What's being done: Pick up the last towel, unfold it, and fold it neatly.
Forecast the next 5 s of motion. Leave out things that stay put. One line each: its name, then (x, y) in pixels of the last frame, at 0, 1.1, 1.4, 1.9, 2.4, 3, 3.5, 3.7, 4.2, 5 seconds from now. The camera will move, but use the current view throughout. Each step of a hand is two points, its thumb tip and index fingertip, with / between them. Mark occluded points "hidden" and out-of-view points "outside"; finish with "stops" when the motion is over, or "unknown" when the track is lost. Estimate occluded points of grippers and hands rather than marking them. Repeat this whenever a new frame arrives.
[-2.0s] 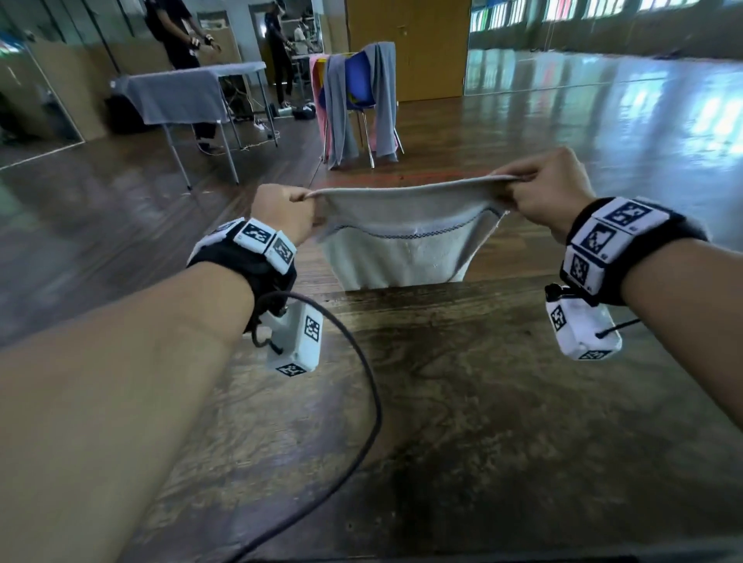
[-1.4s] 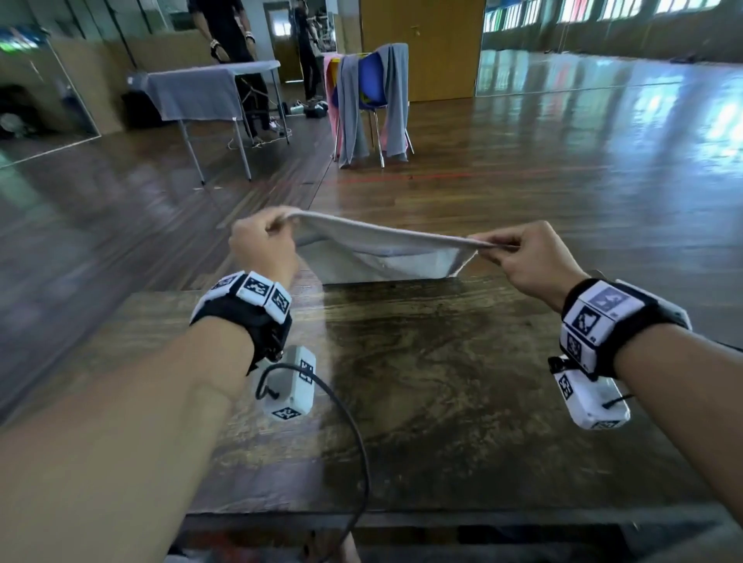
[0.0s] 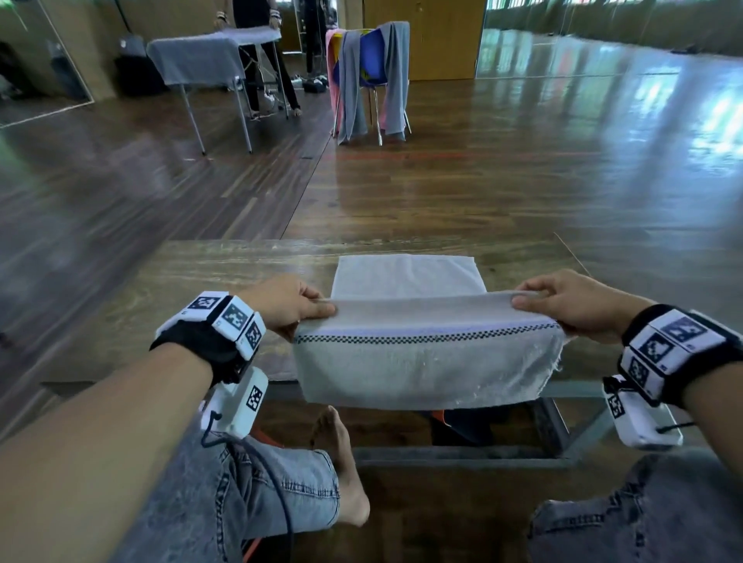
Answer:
light grey towel with checkered stripe: (420, 331) (420, 310) (421, 310) (432, 307) (436, 302) (436, 304) (433, 305) (432, 307) (425, 304) (412, 306)
left hand: (338, 310)/(329, 319) (396, 246)/(395, 237) (441, 261)/(436, 258) (462, 257)/(447, 261) (461, 234)/(456, 243) (456, 240)/(452, 239) (452, 243)/(445, 244) (450, 253)/(440, 253) (420, 259)/(411, 261) (344, 246)/(343, 240)
right hand: (512, 304)/(509, 311) (443, 252)/(437, 250) (432, 263)/(433, 254) (457, 258)/(458, 242) (467, 241)/(468, 234) (465, 242)/(464, 235) (445, 244)/(449, 239) (448, 247)/(449, 241) (481, 229)/(480, 225) (494, 242)/(492, 243)

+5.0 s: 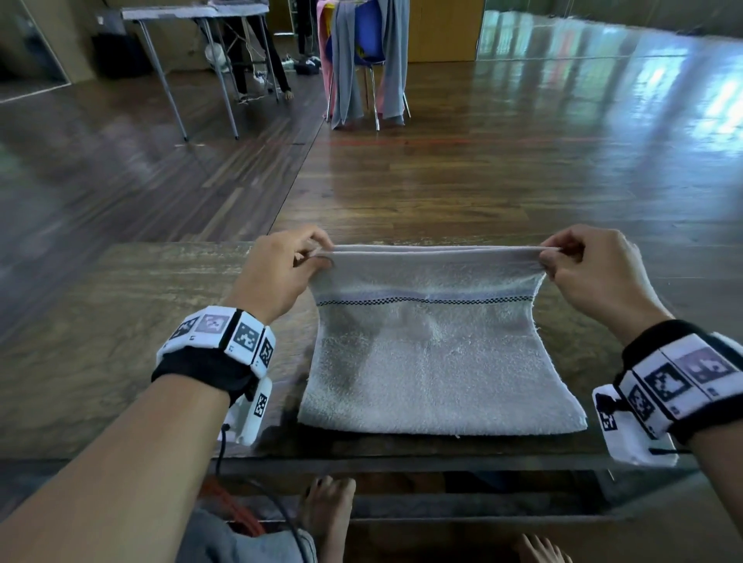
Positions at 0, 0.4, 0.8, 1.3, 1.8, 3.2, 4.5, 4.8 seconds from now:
light grey towel with checkered stripe: (430, 342) (444, 242) (476, 250) (449, 364) (445, 356) (443, 296) (444, 298) (442, 286)
left hand: (334, 258)/(334, 250) (324, 122)/(324, 126) (325, 260)/(314, 246) (342, 324)/(338, 330) (353, 317)/(353, 317) (352, 313)/(326, 319) (366, 316)/(361, 317) (359, 229)/(362, 239)
right hand: (543, 252)/(541, 254) (596, 123)/(597, 127) (658, 230)/(655, 232) (555, 326)/(558, 332) (532, 319)/(534, 317) (548, 317)/(562, 336) (542, 312)/(537, 309) (537, 236)/(532, 226)

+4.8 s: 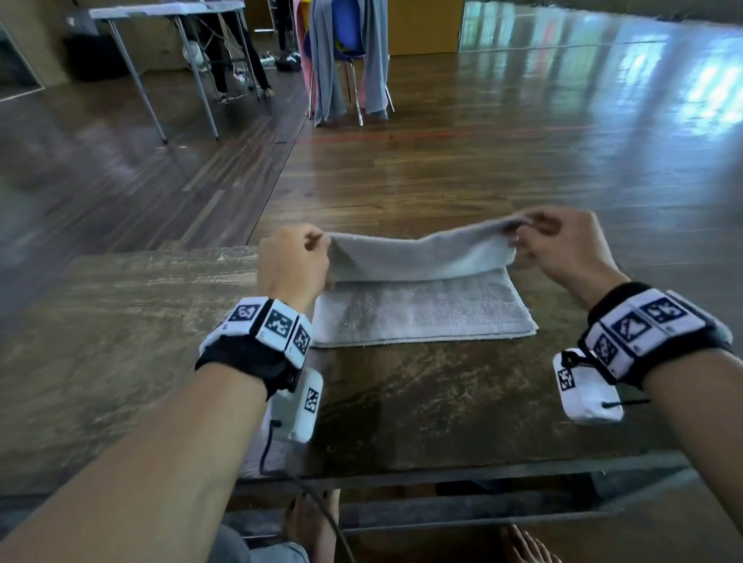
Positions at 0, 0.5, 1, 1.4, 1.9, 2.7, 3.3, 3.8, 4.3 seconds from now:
light grey towel with checkered stripe: (418, 288) (422, 300) (421, 302) (431, 336) (420, 335) (428, 339) (438, 342) (450, 322) (408, 365)
left hand: (326, 232)/(331, 242) (334, 314)/(325, 312) (335, 321)/(324, 305) (416, 325)/(382, 346) (435, 369)/(411, 309) (390, 382)/(364, 305) (377, 356)/(377, 351) (389, 301)/(384, 305) (369, 324)/(348, 343)
right hand: (515, 231)/(508, 221) (531, 308)/(535, 315) (522, 309)/(533, 304) (463, 333)/(485, 340) (428, 359)/(419, 310) (459, 352)/(480, 295) (472, 358)/(453, 324) (442, 458)/(423, 349) (446, 365)/(443, 360)

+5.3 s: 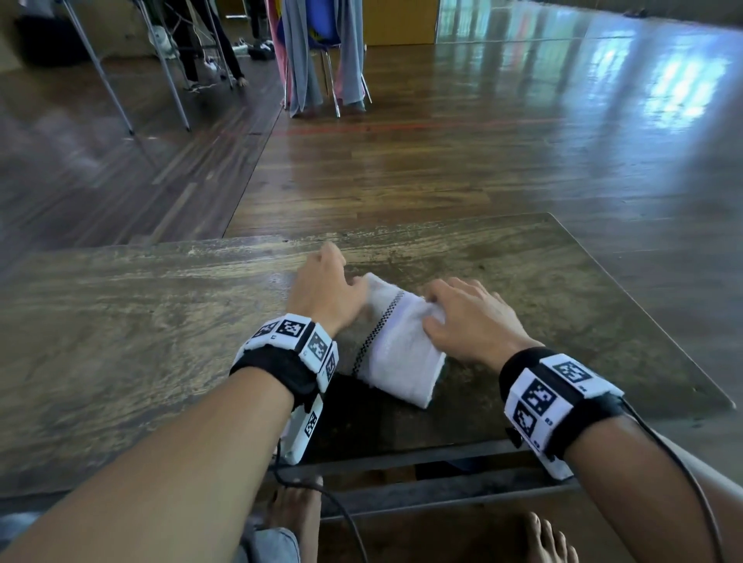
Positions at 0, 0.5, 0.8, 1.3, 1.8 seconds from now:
light grey towel with checkered stripe: (391, 341) (396, 348) (399, 349) (400, 347) (77, 259)
left hand: (362, 276)/(345, 269) (399, 333)/(385, 293) (403, 323)/(383, 289) (395, 321)/(367, 320) outside
right hand: (431, 315)/(430, 309) (396, 321)/(386, 301) (402, 336)/(409, 298) (398, 348)/(439, 299) (148, 266)/(182, 257)

